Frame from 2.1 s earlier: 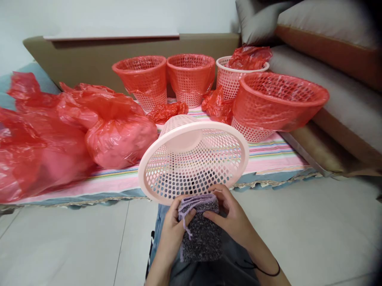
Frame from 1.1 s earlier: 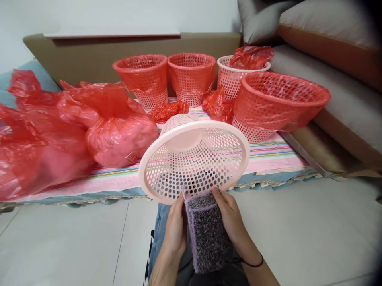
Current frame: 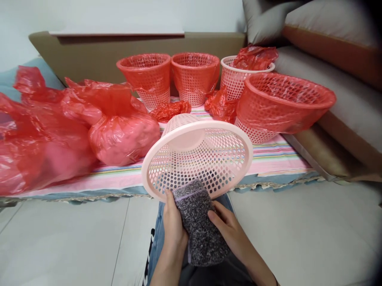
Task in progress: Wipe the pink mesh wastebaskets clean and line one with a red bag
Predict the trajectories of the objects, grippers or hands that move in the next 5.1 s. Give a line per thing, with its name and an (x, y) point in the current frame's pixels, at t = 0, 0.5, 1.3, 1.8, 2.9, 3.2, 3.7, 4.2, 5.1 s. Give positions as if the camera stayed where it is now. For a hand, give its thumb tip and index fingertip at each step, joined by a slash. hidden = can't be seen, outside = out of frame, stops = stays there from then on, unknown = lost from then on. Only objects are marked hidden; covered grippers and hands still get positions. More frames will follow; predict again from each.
gray cleaning cloth with purple trim: (201, 222) (209, 206) (196, 192) (193, 184) (203, 200) (197, 168) (194, 178) stops
left hand: (168, 188)/(178, 185) (208, 227)/(204, 203) (204, 204)/(199, 190) (172, 208)/(170, 215) (172, 198)/(174, 193) unknown
right hand: (207, 209)/(201, 210) (218, 193)/(215, 191) (208, 205)/(200, 180) (207, 195)/(190, 176) (211, 198)/(205, 188) (203, 187)/(192, 167) (192, 197)/(185, 175) (192, 188)/(189, 187) (199, 191)/(193, 194)

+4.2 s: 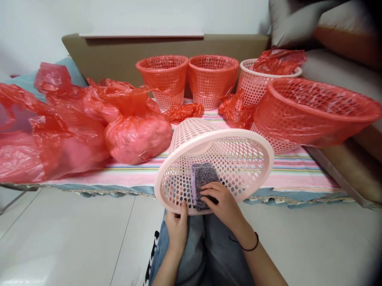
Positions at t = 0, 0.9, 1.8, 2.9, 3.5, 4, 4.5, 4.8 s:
gray cleaning cloth with purple trim: (205, 184) (206, 186) (207, 187) (208, 188) (205, 186) (206, 184) (204, 182) (189, 180)
left hand: (183, 201)/(179, 195) (184, 201)/(180, 197) (194, 204)/(181, 206) (195, 205)/(182, 205) (193, 205)/(180, 204) (185, 206)/(179, 205) (185, 207)/(181, 210) (186, 208)/(182, 212)
right hand: (203, 195)/(199, 194) (210, 200)/(203, 202) (221, 208)/(211, 203) (226, 208)/(220, 208) (200, 190)/(198, 178) (194, 191)/(196, 174) (200, 193)/(196, 174) (187, 189)/(184, 172)

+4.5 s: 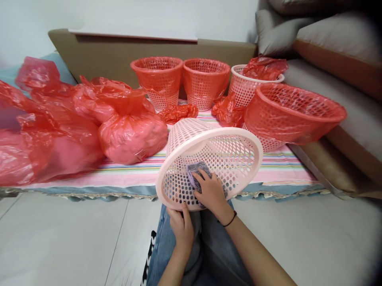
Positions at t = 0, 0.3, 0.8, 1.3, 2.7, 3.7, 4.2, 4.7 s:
pink mesh wastebasket: (208, 164) (209, 163) (212, 163) (209, 165) (202, 167) (201, 168) (203, 168) (217, 171)
gray cleaning cloth with purple trim: (201, 180) (186, 178) (214, 174) (185, 192) (197, 195) (193, 195) (199, 217) (200, 176)
left hand: (183, 203)/(179, 207) (183, 204)/(179, 209) (184, 201)/(179, 203) (175, 187)/(170, 176) (167, 189)/(158, 185) (166, 192)/(154, 187) (166, 191)/(155, 186) (175, 189)/(174, 174)
right hand: (197, 189)/(193, 172) (184, 187)/(180, 170) (208, 179)/(202, 169) (183, 187)/(175, 169) (197, 204)/(186, 189) (193, 205)/(184, 188) (206, 238)/(188, 214) (198, 187)/(194, 172)

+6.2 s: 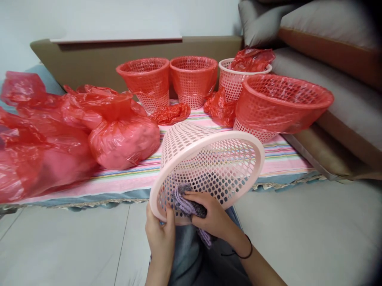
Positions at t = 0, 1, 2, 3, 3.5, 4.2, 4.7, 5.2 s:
gray cleaning cloth with purple trim: (191, 208) (188, 195) (189, 168) (191, 192) (201, 221) (219, 180) (201, 190) (218, 182)
left hand: (169, 203)/(161, 195) (169, 201)/(157, 192) (168, 204)/(155, 192) (169, 204)/(158, 197) (166, 204)/(150, 191) (184, 205)/(176, 198) (173, 195)/(171, 181) (168, 198)/(169, 200)
right hand: (195, 216)/(182, 195) (191, 203)/(183, 185) (185, 170)/(183, 161) (193, 206)/(185, 186) (211, 243)/(191, 213) (220, 189)/(213, 173) (202, 200)/(194, 185) (213, 187)/(205, 179)

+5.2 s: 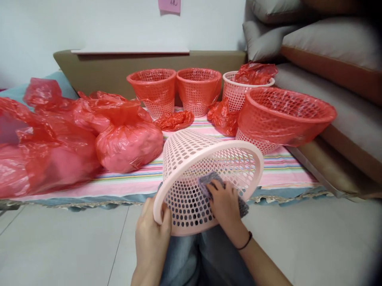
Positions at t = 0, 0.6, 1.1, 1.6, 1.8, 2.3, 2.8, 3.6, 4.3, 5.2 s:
gray cleaning cloth with purple trim: (218, 191) (194, 195) (193, 197) (186, 205) (200, 193) (195, 171) (197, 175) (196, 172) (195, 170) (192, 198)
left hand: (166, 204)/(168, 207) (165, 203)/(169, 198) (167, 200)/(168, 181) (165, 200)/(168, 193) (165, 200)/(169, 197) (166, 201)/(170, 199) (165, 199)/(170, 196) (166, 198)/(168, 203) (165, 200)/(167, 207) (167, 198)/(171, 193)
right hand: (213, 197)/(205, 187) (197, 206)/(189, 191) (194, 207)/(189, 190) (188, 214)/(180, 194) (200, 204)/(192, 190) (181, 172)/(183, 161) (188, 164)/(182, 160) (182, 171)/(185, 162) (182, 179)/(184, 166) (189, 195)/(191, 177)

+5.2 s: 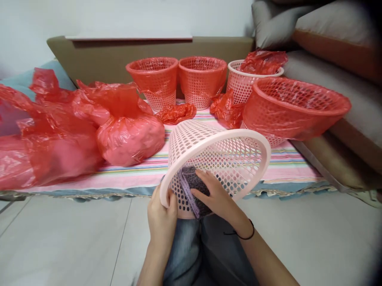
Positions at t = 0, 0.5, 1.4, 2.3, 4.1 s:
pink mesh wastebasket: (214, 168) (211, 168) (208, 168) (210, 167) (204, 168)
gray cleaning cloth with purple trim: (195, 191) (189, 188) (195, 193) (191, 191) (182, 171)
left hand: (170, 191)/(174, 186) (171, 192)/(172, 197) (179, 207)/(164, 198) (182, 209)/(170, 201) (183, 208)/(173, 199)
right hand: (192, 188)/(194, 171) (184, 191)/(184, 175) (192, 233)/(190, 190) (195, 201)/(188, 190) (189, 180)/(175, 170)

